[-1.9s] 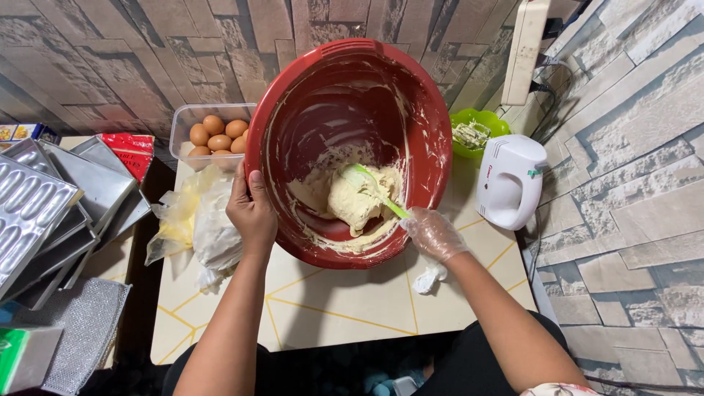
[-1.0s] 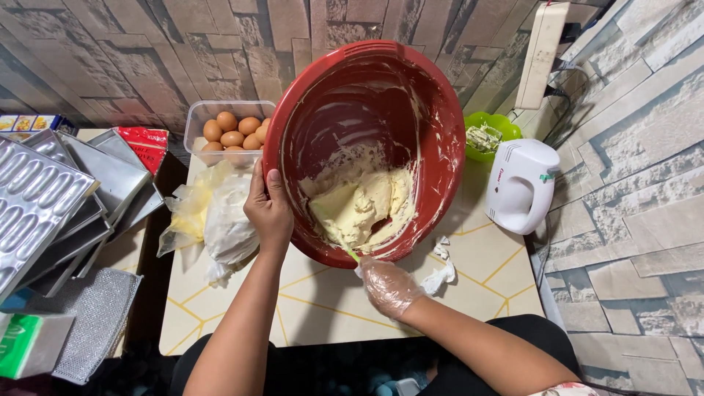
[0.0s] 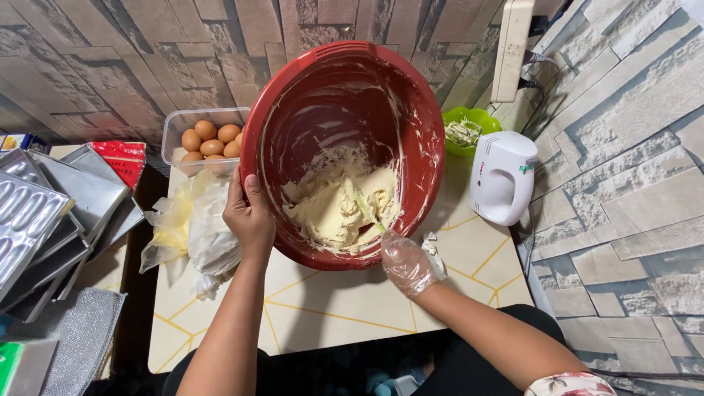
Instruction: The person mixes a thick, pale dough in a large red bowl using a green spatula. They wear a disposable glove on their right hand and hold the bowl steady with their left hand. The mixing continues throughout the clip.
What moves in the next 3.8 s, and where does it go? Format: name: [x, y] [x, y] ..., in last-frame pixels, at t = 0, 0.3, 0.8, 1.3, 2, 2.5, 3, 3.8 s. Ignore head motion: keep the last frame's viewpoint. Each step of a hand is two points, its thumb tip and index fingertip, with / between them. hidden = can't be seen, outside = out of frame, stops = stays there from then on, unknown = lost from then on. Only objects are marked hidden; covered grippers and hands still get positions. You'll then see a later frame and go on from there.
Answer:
green spatula: [374, 220] [346, 245] [351, 233] [375, 197] [399, 193] [402, 168] [379, 235] [356, 224]
right hand: [385, 246]/[388, 241] [363, 272]/[363, 272] [366, 240]/[358, 244] [397, 220]/[388, 215] [414, 200]/[424, 212] [425, 184]/[425, 197] [399, 236]/[394, 245] [381, 230]/[370, 234]

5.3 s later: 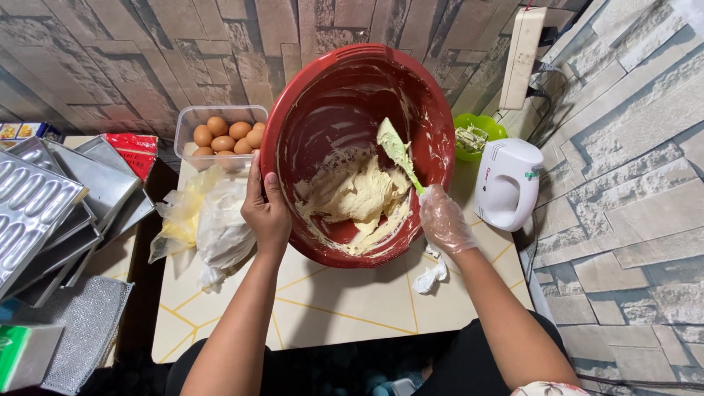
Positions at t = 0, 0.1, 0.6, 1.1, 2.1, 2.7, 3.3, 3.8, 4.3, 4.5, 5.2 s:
green spatula: [408, 169] [394, 180] [360, 227] [347, 240] [379, 206] [396, 191] [339, 246] [392, 202] [391, 212] [369, 242] [361, 213]
right hand: [420, 202]/[423, 203] [423, 219]/[420, 217] [372, 243]/[378, 254] [360, 247]/[366, 261] [396, 240]/[391, 236] [416, 224]/[415, 216] [356, 276]/[353, 263] [419, 222]/[411, 212] [400, 232]/[403, 252] [370, 255]/[381, 275] [382, 223]/[363, 228]

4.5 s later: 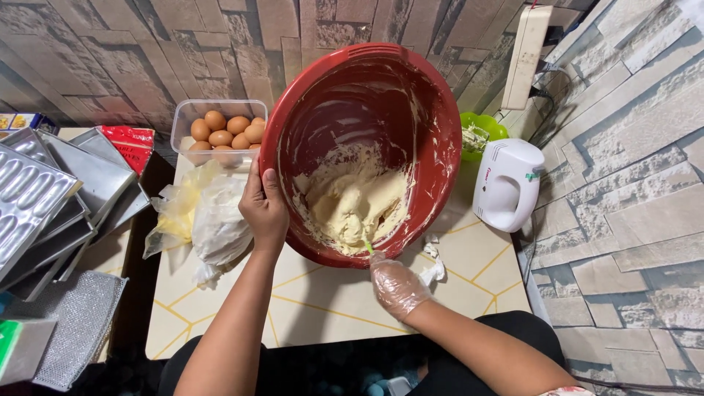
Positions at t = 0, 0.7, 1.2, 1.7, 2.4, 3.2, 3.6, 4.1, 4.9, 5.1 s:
green spatula: [366, 241] [359, 212] [400, 204] [392, 193] [400, 190] [417, 170] [414, 178] [361, 236] [414, 197] [387, 229]
right hand: [367, 255]/[378, 275] [380, 222]/[360, 227] [414, 225]/[417, 222] [420, 209]/[414, 207] [424, 204]/[427, 211] [435, 200]/[423, 208] [436, 207]/[438, 203] [382, 272]/[383, 265] [432, 237]/[431, 234] [404, 260]/[405, 254]

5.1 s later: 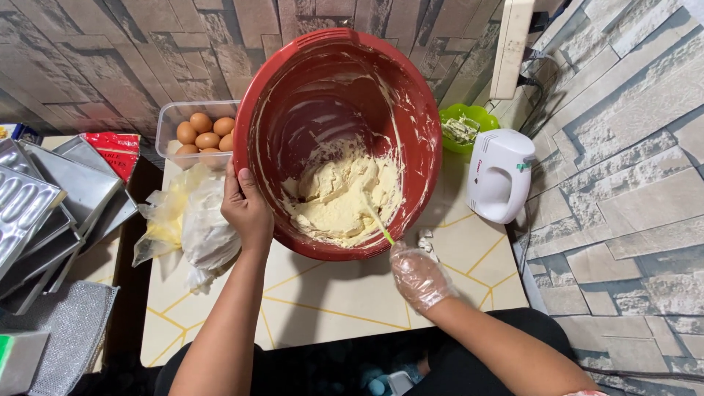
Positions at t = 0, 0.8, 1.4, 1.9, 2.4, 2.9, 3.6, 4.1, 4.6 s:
green spatula: [381, 225] [339, 229] [379, 194] [333, 235] [418, 170] [377, 252] [366, 216] [376, 194] [331, 237]
left hand: [240, 172]/[229, 156] [244, 175]/[232, 158] [247, 173]/[235, 155] [251, 175]/[240, 156] stops
right hand: [398, 256]/[400, 250] [367, 238]/[357, 248] [408, 216]/[402, 201] [361, 251]/[355, 246] [426, 189]/[441, 193] [397, 282]/[392, 276] [388, 233]/[377, 222] [396, 217]/[388, 200] [348, 260]/[342, 247]

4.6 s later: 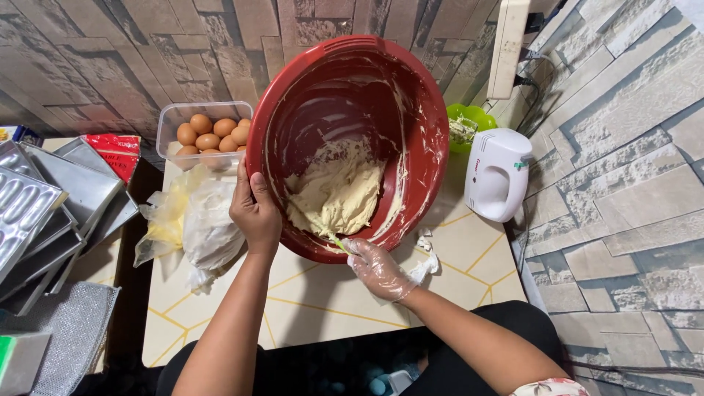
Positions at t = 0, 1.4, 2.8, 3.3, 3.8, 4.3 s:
green spatula: [330, 235] [367, 207] [381, 205] [396, 194] [417, 178] [378, 217]
right hand: [347, 258]/[341, 244] [387, 225]/[391, 231] [402, 229]/[401, 214] [414, 220]/[412, 219] [448, 214]/[448, 207] [411, 242]/[406, 234]

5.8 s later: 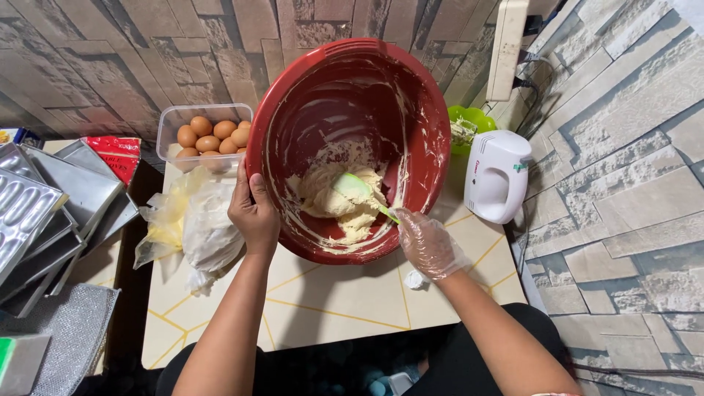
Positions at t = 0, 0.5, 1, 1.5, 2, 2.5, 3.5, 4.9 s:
large red mixing bowl: [348, 151] [348, 150] [350, 153] [350, 153] [354, 154] [355, 154] [361, 157] [347, 150]
green spatula: [377, 205] [370, 207] [369, 209] [369, 198] [338, 246] [374, 221] [369, 214] [370, 232]
left hand: [254, 173]/[241, 154] [255, 176]/[242, 157] [257, 177]/[245, 158] [256, 175]/[243, 155] [261, 179]/[249, 157] [263, 179]/[251, 158] [271, 183]/[262, 161] [252, 177]/[241, 159]
right hand: [399, 226]/[396, 212] [389, 214]/[385, 219] [382, 232]/[375, 227] [391, 226]/[385, 212] [347, 260]/[340, 251] [378, 236]/[375, 225] [374, 220]/[371, 213] [386, 251]/[381, 258]

